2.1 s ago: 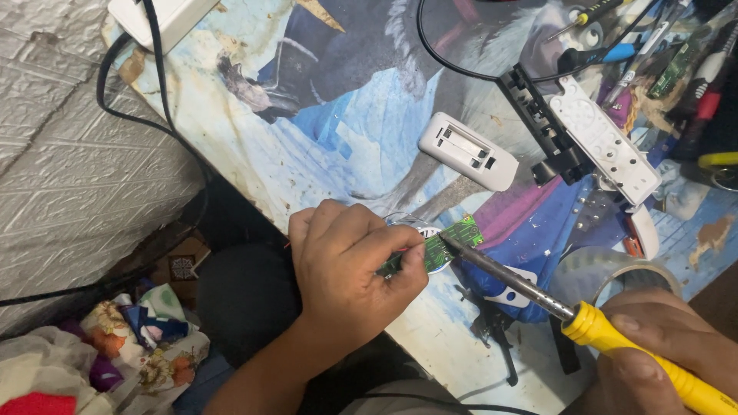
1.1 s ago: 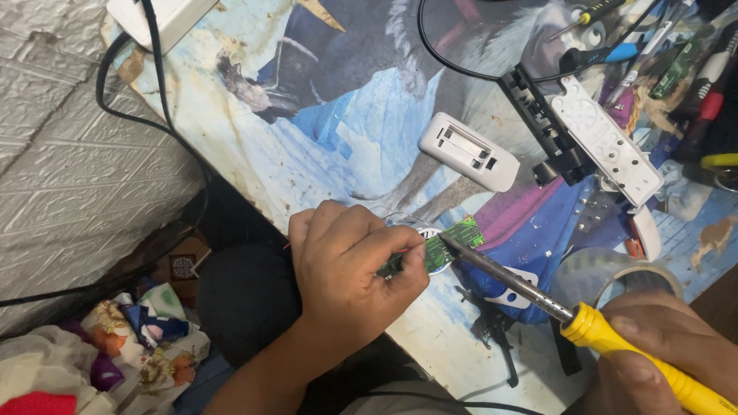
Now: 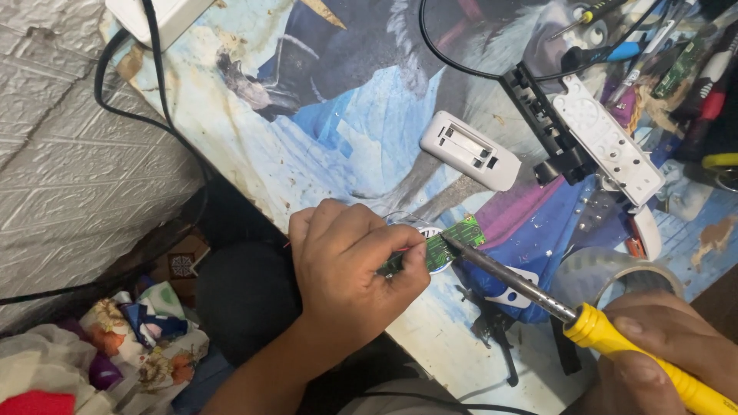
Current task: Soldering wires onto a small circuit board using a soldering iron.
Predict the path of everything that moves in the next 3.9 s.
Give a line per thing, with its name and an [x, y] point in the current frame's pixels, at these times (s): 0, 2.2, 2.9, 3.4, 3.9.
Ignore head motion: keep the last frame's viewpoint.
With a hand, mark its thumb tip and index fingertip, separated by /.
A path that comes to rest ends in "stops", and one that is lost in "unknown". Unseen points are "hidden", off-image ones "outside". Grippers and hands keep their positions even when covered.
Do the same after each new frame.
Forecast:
right hand: [633, 340]/[621, 319] [691, 333]/[689, 315] [622, 340]/[622, 321] [626, 337]/[627, 324] [635, 338]/[630, 327]

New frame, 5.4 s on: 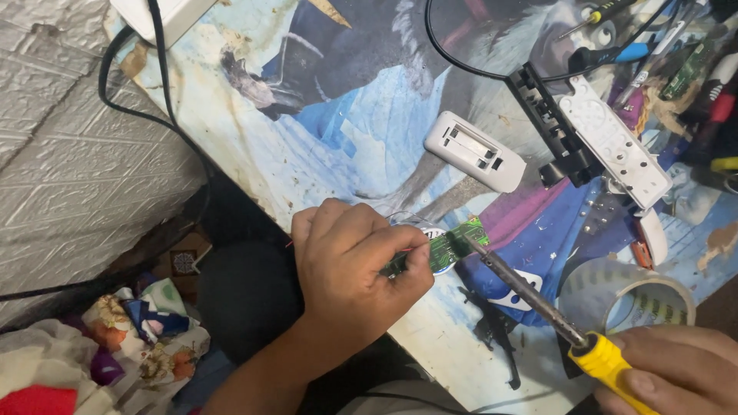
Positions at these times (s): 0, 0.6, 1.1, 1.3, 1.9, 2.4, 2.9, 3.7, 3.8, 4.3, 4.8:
yellow-handled soldering iron: [596, 354] [571, 343] [572, 344] [569, 344] [571, 344] [569, 342] [571, 342] [568, 341] [568, 341] [567, 340] [578, 339]
right hand: [593, 402]/[629, 360] [582, 395]/[589, 353] [584, 397]/[589, 353] [577, 392]/[586, 353] [578, 396]/[587, 354] [579, 392]/[586, 353] [578, 390]/[586, 351] [579, 388]/[585, 352] [577, 389]/[583, 351] [574, 390]/[583, 352] [584, 386]/[599, 347]

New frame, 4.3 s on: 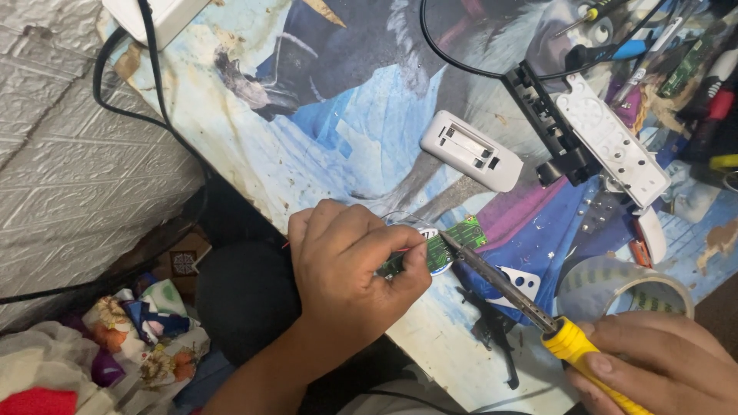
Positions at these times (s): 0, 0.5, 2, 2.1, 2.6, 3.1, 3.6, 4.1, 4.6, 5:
yellow-handled soldering iron: [566, 339] [577, 339] [580, 341] [581, 342] [579, 342] [581, 341] [612, 338] [665, 304] [726, 343] [651, 333]
small green circuit board: [437, 250] [437, 250] [437, 250] [437, 250] [439, 252] [438, 253] [441, 260] [441, 261] [415, 218] [418, 213]
small round white-labelled solder spool: [431, 240] [431, 240] [431, 240] [431, 240] [431, 240] [432, 246] [432, 252] [434, 254] [406, 212] [407, 203]
thin red wire: [400, 250] [402, 250] [362, 240] [365, 241] [380, 241] [379, 241] [400, 246] [395, 248] [383, 203] [395, 193]
left hand: [411, 237]/[417, 248] [411, 241]/[418, 248] [431, 250]/[425, 241] [436, 253]/[430, 243] [441, 260]/[442, 245] [442, 259]/[443, 242] [385, 225]/[393, 204] [394, 199]/[402, 205] [378, 182]/[391, 170] [383, 183]/[392, 188]
right hand: [574, 389]/[582, 351] [584, 385]/[599, 346] [588, 385]/[603, 349] [603, 394]/[608, 347] [597, 403]/[602, 351] [587, 382]/[604, 345] [628, 371]/[648, 339] [699, 374]/[698, 360] [689, 348]/[646, 352] [679, 381]/[693, 318]

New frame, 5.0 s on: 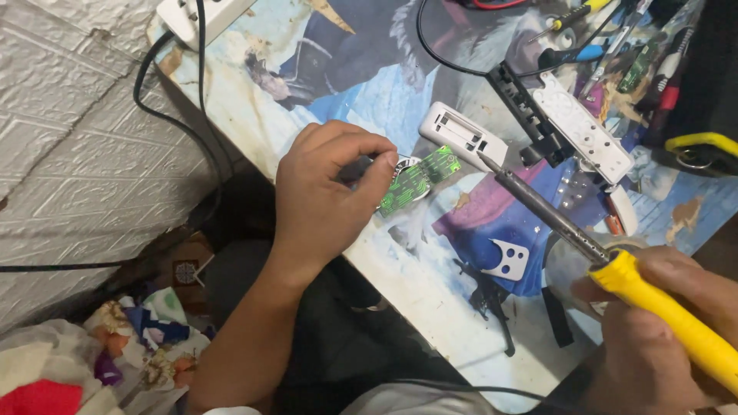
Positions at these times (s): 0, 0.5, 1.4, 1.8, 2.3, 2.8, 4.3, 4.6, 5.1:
yellow-handled soldering iron: [619, 276] [573, 241] [573, 231] [581, 222] [569, 220] [567, 222] [565, 223] [585, 216] [510, 181]
left hand: [387, 157]/[395, 161] [395, 158]/[400, 163] [387, 152]/[396, 159] [374, 145]/[385, 128] [405, 163]/[404, 151] [394, 168]/[410, 155] [389, 159]/[404, 151] [381, 157]/[393, 150] [370, 162]/[382, 157]
right hand: [643, 311]/[652, 261] [596, 260]/[596, 230] [594, 254]/[594, 221] [604, 253]/[601, 215] [593, 243]/[591, 210] [594, 247]/[589, 209] [585, 249]/[583, 213] [579, 269]/[579, 236] [436, 257]/[492, 206]

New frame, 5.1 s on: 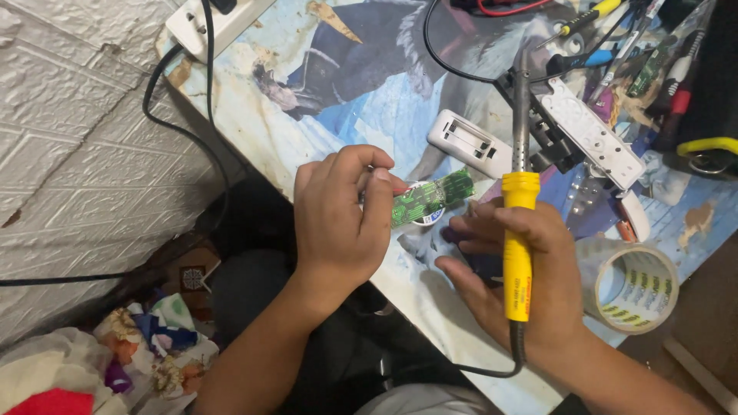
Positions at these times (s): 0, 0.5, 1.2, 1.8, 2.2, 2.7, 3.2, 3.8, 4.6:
yellow-handled soldering iron: [520, 190] [522, 193] [487, 195] [488, 192] [489, 193] [487, 192] [498, 196] [483, 108] [473, 111]
thin red wire: [406, 188] [402, 203] [394, 206] [388, 208] [388, 199] [388, 198] [391, 199] [387, 203] [397, 200]
left hand: [379, 172]/[390, 167] [384, 185]/[396, 182] [391, 177]/[402, 165] [416, 202]/[400, 180] [408, 199]/[407, 190] [410, 200]/[406, 168] [409, 198]/[415, 167] [409, 208]/[406, 146] [408, 200]/[417, 186]
right hand: [445, 266]/[502, 215] [437, 246]/[492, 218] [427, 266]/[470, 226] [429, 266]/[471, 222] [429, 267]/[471, 224] [430, 266]/[470, 224] [439, 261]/[486, 229] [415, 187]/[458, 145] [446, 195]/[452, 157]

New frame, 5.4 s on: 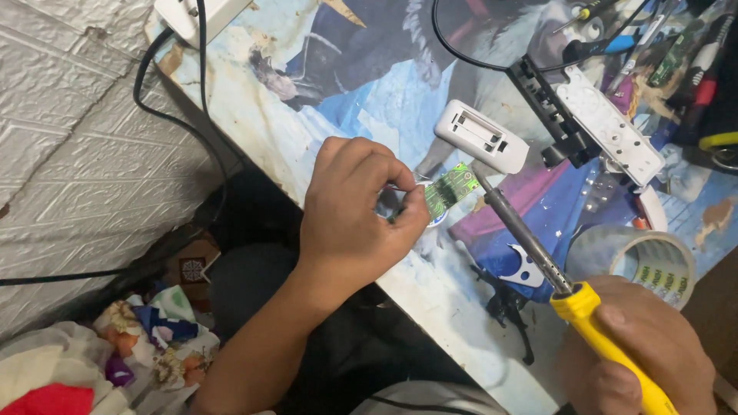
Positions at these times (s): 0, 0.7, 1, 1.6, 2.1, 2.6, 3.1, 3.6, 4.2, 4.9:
yellow-handled soldering iron: [575, 304] [550, 297] [546, 294] [546, 298] [540, 301] [532, 297] [529, 294] [584, 266] [573, 261] [571, 263]
left hand: [412, 190]/[405, 195] [410, 189]/[403, 192] [409, 191]/[403, 197] [410, 188]/[412, 186] stops
right hand: [618, 350]/[601, 298] [586, 332]/[569, 296] [582, 332]/[566, 294] [575, 330]/[564, 295] [570, 329]/[556, 300] [561, 325]/[544, 296] [560, 330]/[540, 296] [662, 287]/[623, 266] [635, 266]/[612, 255] [633, 269]/[612, 255]

